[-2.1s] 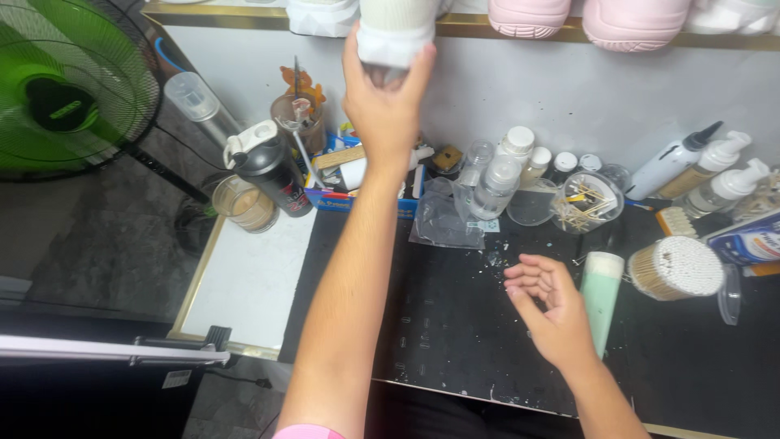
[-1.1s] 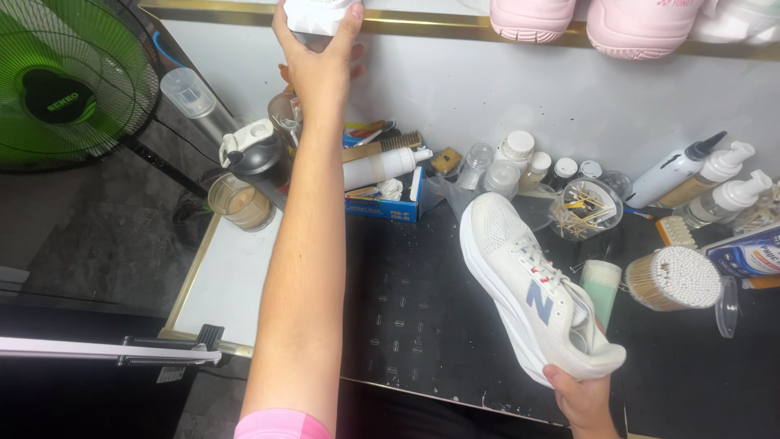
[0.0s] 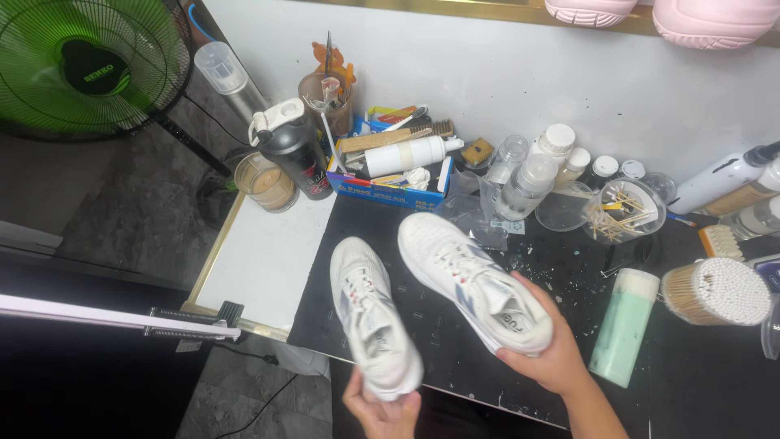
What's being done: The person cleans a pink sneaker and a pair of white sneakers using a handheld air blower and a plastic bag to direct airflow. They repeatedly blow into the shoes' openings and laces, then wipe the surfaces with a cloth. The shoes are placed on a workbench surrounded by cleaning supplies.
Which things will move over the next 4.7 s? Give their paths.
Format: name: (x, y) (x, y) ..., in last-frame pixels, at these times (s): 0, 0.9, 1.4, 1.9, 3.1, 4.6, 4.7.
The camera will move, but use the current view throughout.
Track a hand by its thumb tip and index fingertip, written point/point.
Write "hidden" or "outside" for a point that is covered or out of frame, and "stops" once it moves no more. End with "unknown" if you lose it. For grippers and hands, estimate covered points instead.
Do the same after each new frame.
white sneaker with blue logo: (473, 283) (458, 277) (474, 281) stops
white sneaker with blue logo: (373, 317) (365, 300) (375, 300) stops
mint green hand air pump: (624, 326) (624, 326) (656, 327) (656, 339) (645, 406) outside outside
clear inflatable plastic bag: (469, 217) (469, 217) (469, 217) (529, 233) (625, 286) (744, 367) (737, 364)
left hand: (415, 388)/(364, 364) (409, 359)/(392, 327) (467, 243)/(463, 228) (464, 215)/(465, 206) (552, 254)/(554, 233) (599, 355)/(581, 337) (596, 356)/(581, 339)
right hand: (500, 354)/(515, 278) (509, 319)/(511, 264) (619, 330)/(661, 300) (620, 342)/(689, 312) (660, 386)/(623, 327) (568, 420)/(561, 404) (568, 417)/(562, 407)

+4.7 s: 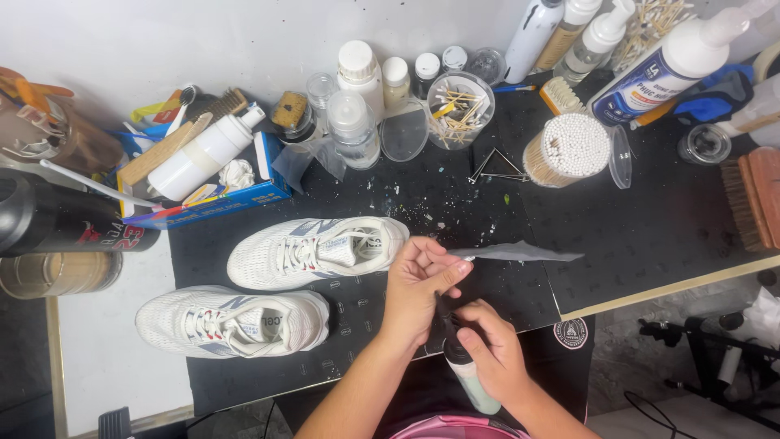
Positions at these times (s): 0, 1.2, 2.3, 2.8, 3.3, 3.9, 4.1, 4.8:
clear inflatable plastic bag: (518, 252) (482, 247) (497, 252) (491, 250) (494, 270) (496, 278) (488, 264) (476, 253)
left hand: (459, 266)/(443, 256) (464, 292)/(457, 283) (457, 291)/(448, 281) (467, 288)/(437, 270) (470, 298)/(443, 278) (466, 319)/(440, 294) (462, 309)/(434, 263) (464, 301)/(438, 259)
right hand: (461, 330)/(456, 321) (471, 289)/(468, 278) (487, 277)/(486, 270) (487, 282)/(488, 274) (489, 297)/(491, 290) (492, 311)/(490, 307) (487, 299)/(483, 292) (484, 286)/(481, 282)

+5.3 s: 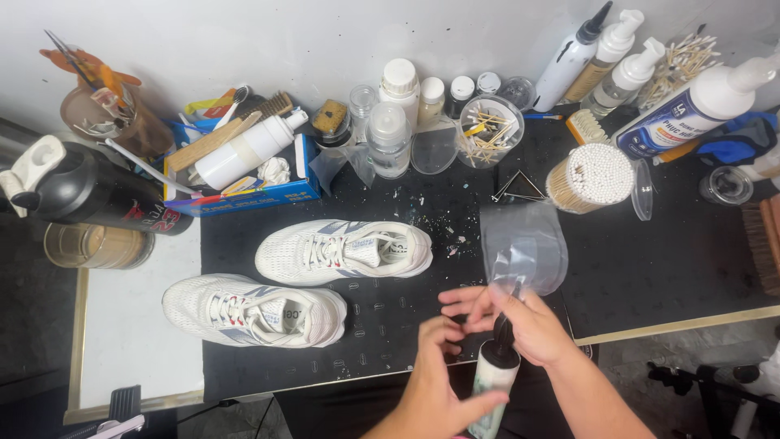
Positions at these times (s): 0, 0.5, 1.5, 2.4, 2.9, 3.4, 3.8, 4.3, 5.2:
mint green hand air pump: (492, 385) (437, 326) (420, 311) (429, 315) (425, 316) (400, 318) (403, 313) (409, 329) (428, 327)
clear inflatable plastic bag: (523, 248) (673, 185) (570, 189) (569, 186) (558, 195) (576, 172) (512, 202) (486, 211) (493, 200)
left hand: (498, 398)/(456, 332) (431, 365)/(424, 306) (424, 354)/(414, 305) (435, 351)/(420, 304) (433, 349)/(420, 301) (410, 352)/(402, 305) (419, 342)/(401, 275) (436, 341)/(423, 278) (449, 340)/(435, 277)
right hand: (503, 280)/(483, 312) (590, 187)/(583, 241) (511, 211)/(505, 251) (534, 191)/(526, 238) (506, 207)/(503, 250) (524, 165)/(517, 222) (472, 224)/(458, 251) (547, 231)/(478, 186) (480, 235)/(462, 246)

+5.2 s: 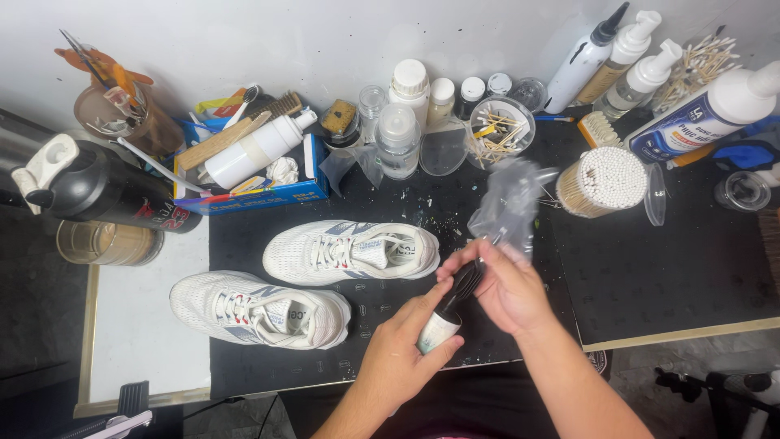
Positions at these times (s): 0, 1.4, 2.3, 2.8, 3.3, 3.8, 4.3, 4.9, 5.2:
white sneaker with blue logo: (351, 252) (351, 252) (351, 252) (351, 252) (351, 252) (319, 253) (306, 258) (303, 250) (343, 258)
mint green hand air pump: (439, 329) (559, 182) (506, 210) stops
clear inflatable plastic bag: (507, 205) (644, 229) (573, 244) (508, 256) (459, 232) (418, 242) (385, 247) hidden hidden
left hand: (459, 343)/(446, 280) (567, 211)/(551, 158) (396, 249)/(391, 236) (339, 224)/(336, 233) (307, 243)/(289, 209) (377, 250)/(366, 234) (368, 243)/(354, 242) (371, 246)/(360, 244) (335, 243)/(326, 233)
right hand: (492, 239)/(474, 249) (635, 254)/(646, 240) (567, 272)/(605, 247) (513, 285)/(541, 245) (474, 247)/(506, 203) (419, 249)/(430, 222) (381, 264)/(382, 233) (384, 268)/(375, 237) (372, 264)/(377, 228)

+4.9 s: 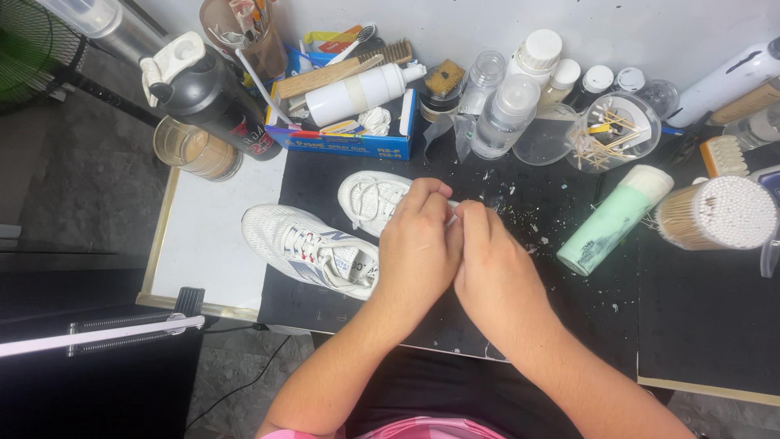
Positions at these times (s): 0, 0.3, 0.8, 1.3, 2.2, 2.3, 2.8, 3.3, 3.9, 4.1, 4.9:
white sneaker with blue logo: (392, 207) (432, 226) (420, 224) (416, 224) (421, 221) (400, 222) (431, 228) (420, 222) (435, 222) (427, 220) (416, 221)
left hand: (458, 220)/(447, 215) (422, 208)/(414, 195) (384, 250)/(372, 180) (381, 248)/(374, 183) (425, 235)/(426, 220) (445, 233)/(448, 217) (390, 227)/(403, 214) (471, 230)/(487, 212) (488, 259)/(484, 235) (462, 255)/(453, 227) (462, 256)/(476, 247)
right hand: (463, 245)/(464, 211) (455, 238)/(467, 202) (436, 240)/(450, 222) (435, 244)/(428, 223) (450, 248)/(444, 195) (452, 237)/(438, 208) (502, 217)/(494, 211) (484, 254)/(489, 238) (495, 264)/(500, 238) (489, 259)/(491, 243) (492, 259)/(488, 244)

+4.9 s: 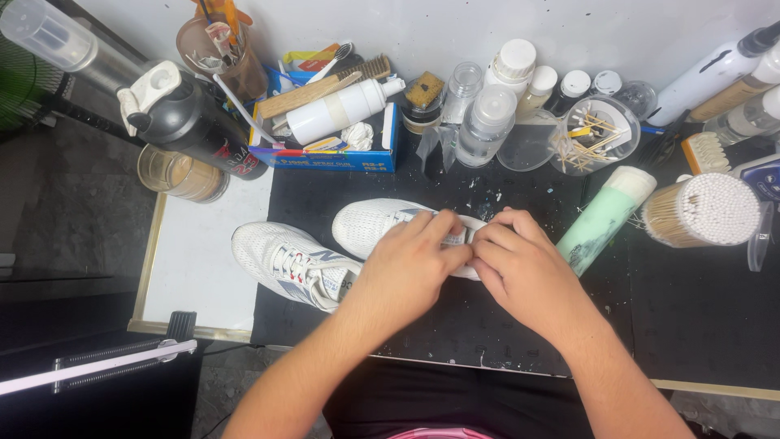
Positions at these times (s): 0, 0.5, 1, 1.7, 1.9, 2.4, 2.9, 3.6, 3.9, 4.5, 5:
white sneaker with blue logo: (400, 234) (413, 237) (410, 242) (392, 227) (360, 211) (338, 204) stops
white sneaker with blue logo: (301, 266) (301, 266) (301, 266) (301, 266) (301, 266) (304, 278) (313, 285) (405, 286) (404, 289) (414, 283) (419, 291)
left hand: (448, 266)/(460, 257) (441, 245)/(453, 234) (426, 253)/(436, 241) (274, 263)/(267, 245) (318, 296)/(305, 288) (356, 306)/(342, 300) (375, 302)/(368, 290) (305, 258)/(302, 238) (432, 312)/(451, 288) (420, 287)/(432, 274) (430, 143)/(441, 130)
right hand: (478, 267)/(473, 253) (458, 264)/(465, 255) (462, 265)/(454, 244) (451, 275)/(459, 246) (410, 256)/(412, 222) (398, 232)/(399, 198) (387, 326)/(386, 272) (484, 303)/(474, 261) (469, 282)/(468, 253) (505, 272)/(511, 248) (577, 244)/(624, 214)

